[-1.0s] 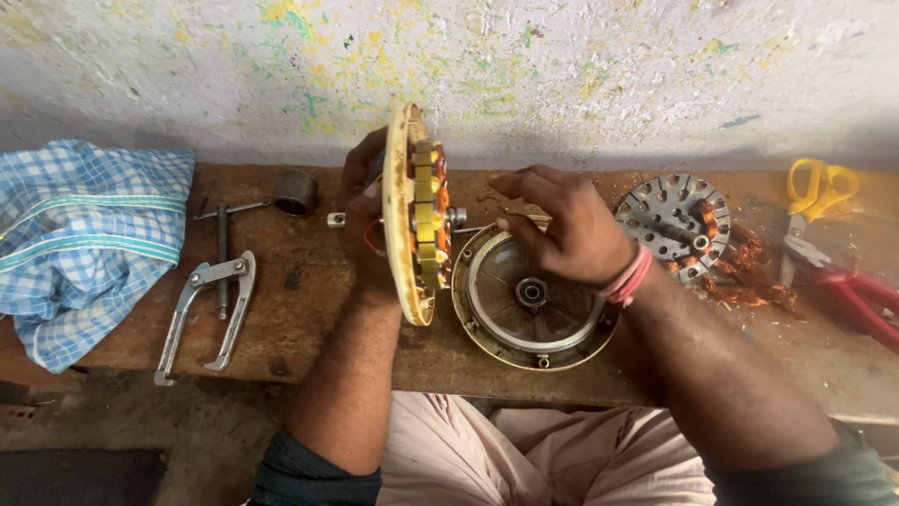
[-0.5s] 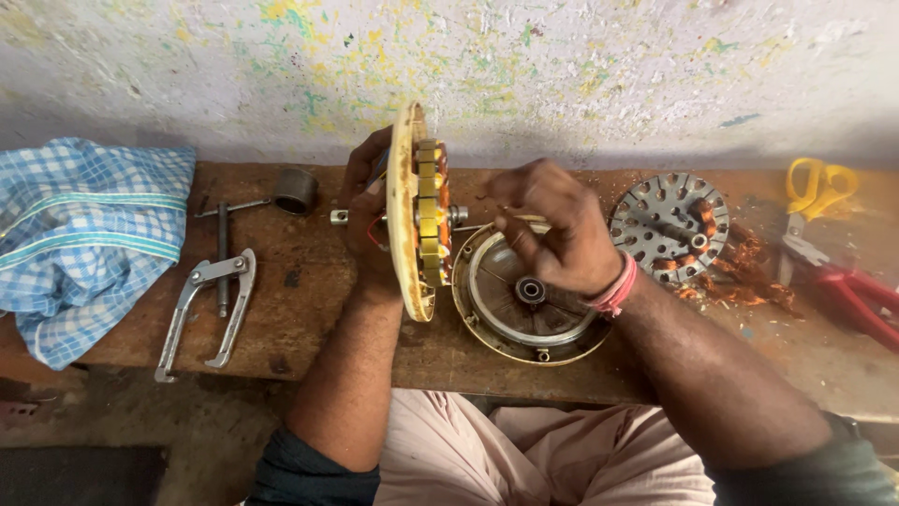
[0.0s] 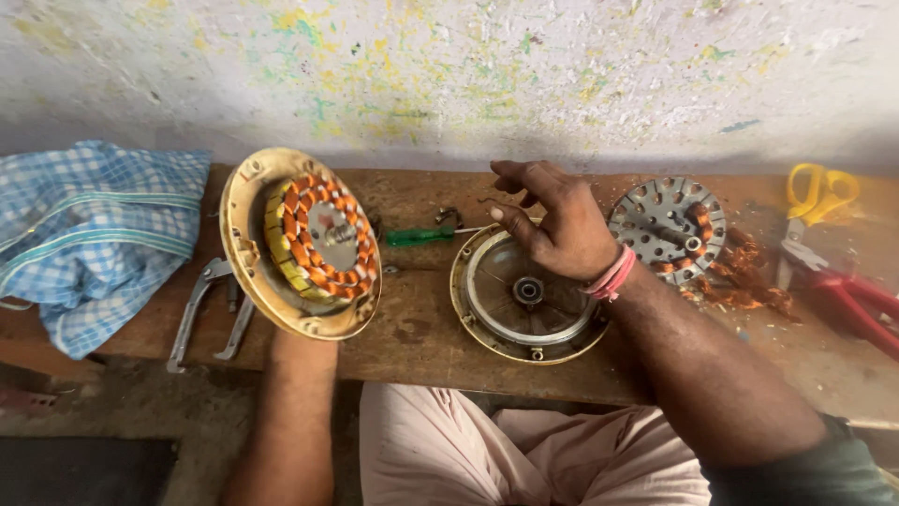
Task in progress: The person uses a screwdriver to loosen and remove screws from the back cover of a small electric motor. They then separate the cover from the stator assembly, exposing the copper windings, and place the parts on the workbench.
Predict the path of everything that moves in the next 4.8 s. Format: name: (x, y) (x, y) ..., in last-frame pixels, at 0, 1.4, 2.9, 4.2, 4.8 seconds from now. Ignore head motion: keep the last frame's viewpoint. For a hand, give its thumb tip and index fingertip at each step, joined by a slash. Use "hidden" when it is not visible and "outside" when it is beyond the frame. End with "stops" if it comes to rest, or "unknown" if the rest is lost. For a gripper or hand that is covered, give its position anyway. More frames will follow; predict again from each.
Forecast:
left hand: (306, 202)/(330, 172) (270, 220)/(297, 210) (273, 210)/(302, 205) (270, 297)/(251, 267) (271, 294)/(259, 268)
right hand: (499, 211)/(498, 166) (504, 217)/(500, 179) (513, 213)/(509, 179) stops

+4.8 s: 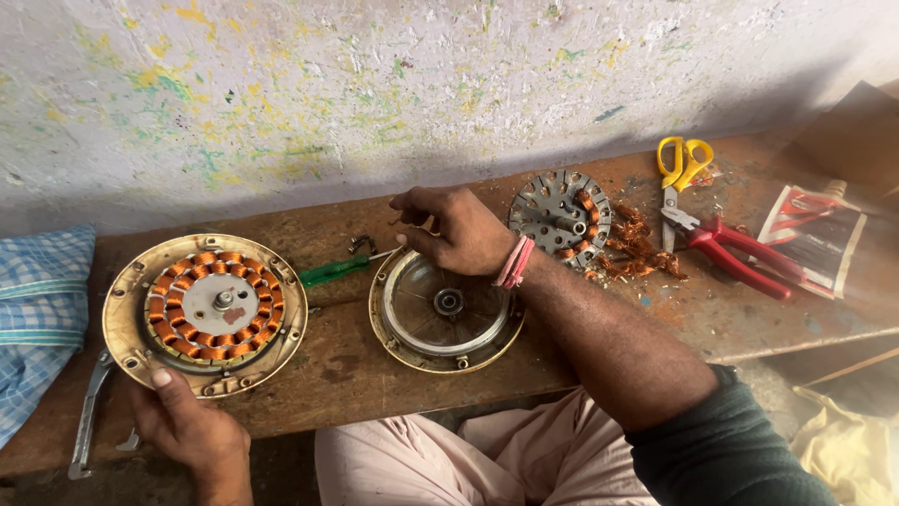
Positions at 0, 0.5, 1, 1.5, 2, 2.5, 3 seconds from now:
left hand: (157, 370)/(145, 344) (157, 369)/(150, 346) (159, 371)/(160, 350) stops

